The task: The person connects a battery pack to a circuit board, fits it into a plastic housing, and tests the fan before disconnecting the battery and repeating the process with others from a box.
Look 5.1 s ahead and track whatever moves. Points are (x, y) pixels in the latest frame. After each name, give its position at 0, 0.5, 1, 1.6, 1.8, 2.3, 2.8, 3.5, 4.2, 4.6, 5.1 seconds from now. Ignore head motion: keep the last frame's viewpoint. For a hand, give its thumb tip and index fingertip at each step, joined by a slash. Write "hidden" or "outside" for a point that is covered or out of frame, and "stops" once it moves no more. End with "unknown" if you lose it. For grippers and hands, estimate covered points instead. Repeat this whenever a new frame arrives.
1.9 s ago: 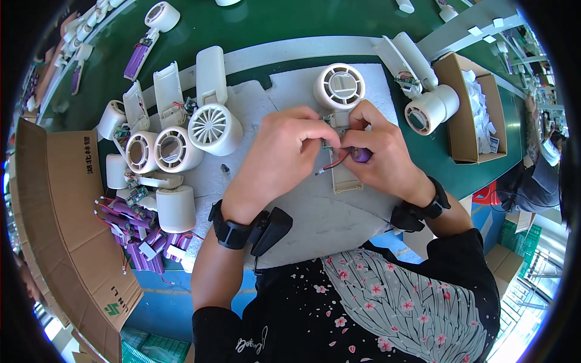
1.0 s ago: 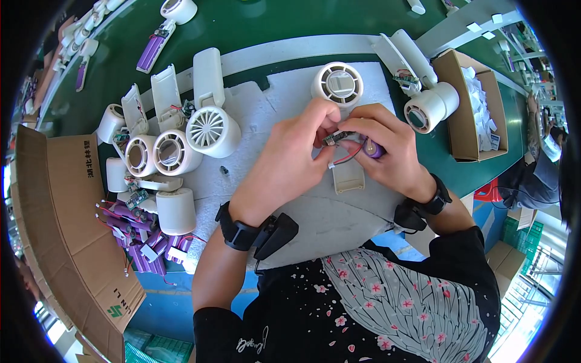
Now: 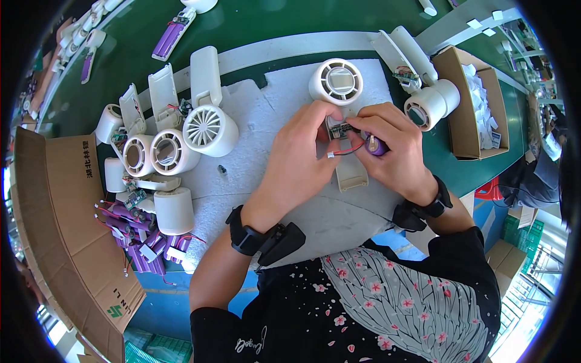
purple battery pack with red and black leads: (377, 145) (379, 145) (377, 147) (388, 131) (390, 130) (377, 152) (372, 156) (371, 155) (369, 155) (375, 146) (372, 136)
left hand: (339, 145)/(335, 117) (337, 144)/(336, 119) (335, 138)/(339, 119) (336, 139)/(347, 121) (335, 138)/(346, 119) (338, 136)/(345, 115) stops
right hand: (355, 138)/(351, 123) (356, 135)/(351, 120) (356, 135)/(348, 120) (361, 132)/(363, 118) (361, 125)/(365, 122) (353, 147)/(354, 143) (353, 151)/(355, 148) (350, 151)/(348, 146) (348, 151)/(345, 144) (353, 145)/(349, 129) (350, 138)/(347, 109)

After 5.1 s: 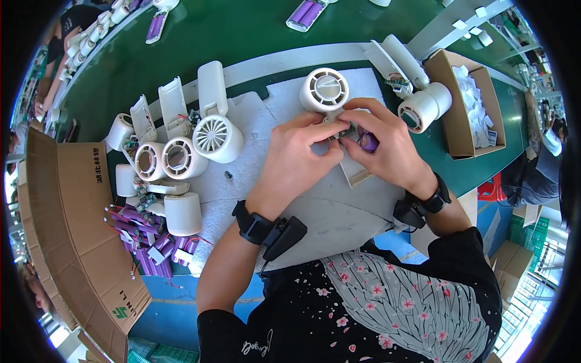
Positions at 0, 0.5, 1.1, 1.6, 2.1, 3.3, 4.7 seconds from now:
white handheld fan with open handle housing: (329, 107) (330, 107) (327, 105) (323, 107) (323, 107) (323, 109) (315, 106)
purple battery pack with red and black leads: (368, 141) (366, 142) (368, 151) (363, 142) (358, 142) (371, 141) (368, 162)
small green circuit board: (345, 132) (348, 134) (331, 129) (329, 129) (330, 132) (328, 132) (328, 126)
left hand: (332, 143)/(343, 122) (335, 145)/(345, 125) (324, 140)/(335, 121) (322, 141)/(331, 122) (322, 142)/(332, 122) (326, 143)/(334, 121) (324, 142)/(328, 118)
right hand: (348, 144)/(343, 117) (350, 146)/(344, 119) (356, 157)/(345, 123) (376, 144)/(377, 132) (379, 156)/(379, 151) (440, 115)/(440, 103) (385, 194)/(351, 134)

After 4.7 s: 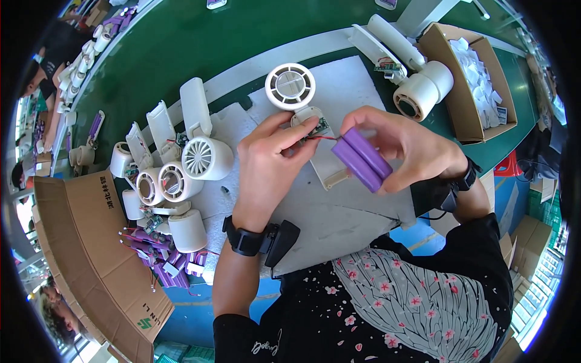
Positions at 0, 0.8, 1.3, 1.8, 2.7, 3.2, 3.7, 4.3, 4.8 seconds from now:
white handheld fan with open handle housing: (299, 106) (293, 108) (290, 108) (277, 114) (278, 120) (277, 122) (279, 124) (212, 30) (212, 30)
purple battery pack with red and black leads: (362, 160) (333, 167) (331, 165) (327, 162) (324, 163) (319, 163) (320, 169) (262, 27) (262, 27)
white handheld fan with open handle housing: (204, 143) (204, 143) (204, 143) (204, 143) (204, 143) (204, 143) (204, 143) (204, 143) (219, 128)
left hand: (314, 143)/(314, 117) (309, 142)/(317, 119) (306, 144)/(320, 119) (310, 139)/(319, 118) (314, 145)/(317, 118) (322, 161)/(317, 119) (322, 157)/(319, 115) (314, 123)/(302, 98) (337, 138)/(324, 140)
right hand: (381, 196)/(339, 133) (349, 191)/(324, 144) (350, 191)/(331, 158) (349, 187)/(338, 162) (349, 179)/(353, 164) (344, 179)/(324, 138) (348, 186)/(322, 143) (323, 98)/(295, 57) (243, 92)/(203, 102)

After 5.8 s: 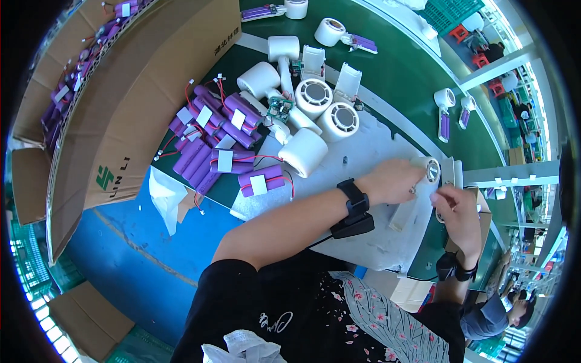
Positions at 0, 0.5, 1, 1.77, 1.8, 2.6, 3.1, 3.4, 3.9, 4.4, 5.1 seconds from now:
white handheld fan with open handle housing: (421, 180) (422, 166) (407, 205) (418, 165) stops
purple battery pack with red and black leads: (261, 181) (255, 186) (294, 210) (431, 193) (429, 192) (414, 199) (414, 198) (414, 199) (413, 197) (425, 193) (421, 196)
left hand: (410, 198)/(413, 179) (434, 192)/(434, 177) (412, 193)/(411, 180) (401, 186)/(395, 175) (400, 184)/(395, 173) (396, 188)/(396, 177) (385, 178)/(395, 178) (394, 184)/(405, 182) (391, 184)/(397, 183) (408, 195)/(400, 184) (402, 178)/(396, 177)
right hand: (433, 199)/(432, 197) (292, 190)/(298, 185) (388, 199)/(379, 181) (415, 181)/(419, 176) (411, 182)/(415, 177) (395, 193)/(399, 187) (393, 194)/(398, 189) (395, 193)/(399, 188) (395, 191)/(400, 186) (411, 182)/(411, 177) (402, 185)/(402, 180)

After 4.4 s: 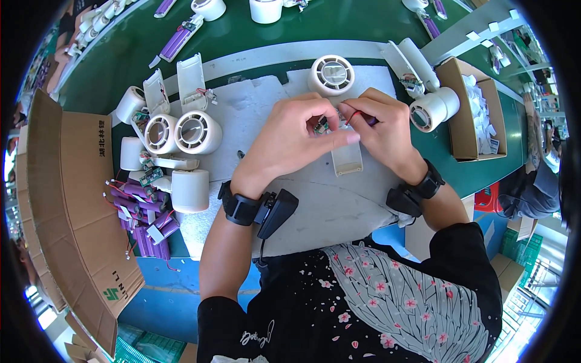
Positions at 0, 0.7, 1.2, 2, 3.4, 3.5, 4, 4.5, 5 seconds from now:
small green circuit board: (321, 123) (313, 114) (310, 119) (315, 113) (335, 112) (337, 112) (338, 114) (337, 115) (332, 116)
left hand: (347, 136)/(330, 128) (327, 120)/(323, 121) (323, 130)/(318, 124) (320, 130)/(320, 108) (319, 123)/(328, 104) (319, 123)/(327, 104) (319, 123)/(327, 108) (317, 122)/(326, 106) (328, 132)/(324, 108)
right hand: (349, 112)/(344, 105) (338, 124)/(334, 119) (335, 129)/(329, 123) (335, 129)/(332, 126) (334, 123)/(342, 103) (333, 123)/(341, 101) (333, 124)/(335, 99) (330, 123)/(334, 102) (343, 119)/(344, 108)

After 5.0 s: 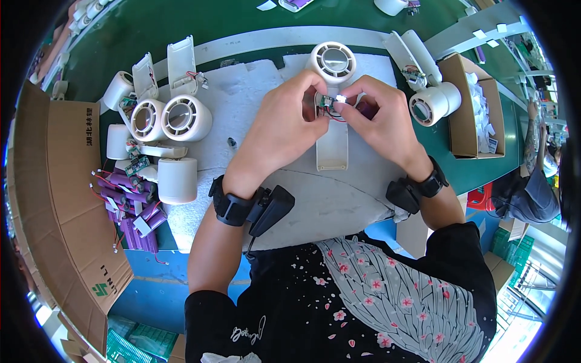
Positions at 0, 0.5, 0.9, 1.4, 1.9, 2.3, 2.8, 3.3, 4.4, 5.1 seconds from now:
white handheld fan with open handle housing: (331, 81) (331, 83) (331, 83) (334, 82) (331, 85) (317, 74) stops
purple battery pack with red and black leads: (367, 108) (366, 112) (366, 115) (368, 113) (371, 119) (371, 106) (359, 110) (353, 111) (355, 111) (362, 107)
left hand: (324, 120)/(321, 95) (321, 123)/(318, 98) (323, 122)/(319, 98) (329, 117)/(327, 99) (327, 105)/(338, 98) (315, 105)/(332, 90) (315, 112)/(327, 94) (313, 112)/(325, 94) (313, 113)/(328, 94) (311, 109)/(326, 89)
right hand: (340, 107)/(343, 96) (341, 112)/(338, 99) (340, 112)/(338, 99) (342, 108)/(341, 97) (344, 133)/(347, 112) (370, 111)/(362, 96) (370, 113)/(372, 109) (370, 118)/(373, 118) (372, 113)/(376, 112) (459, 81)/(465, 63)

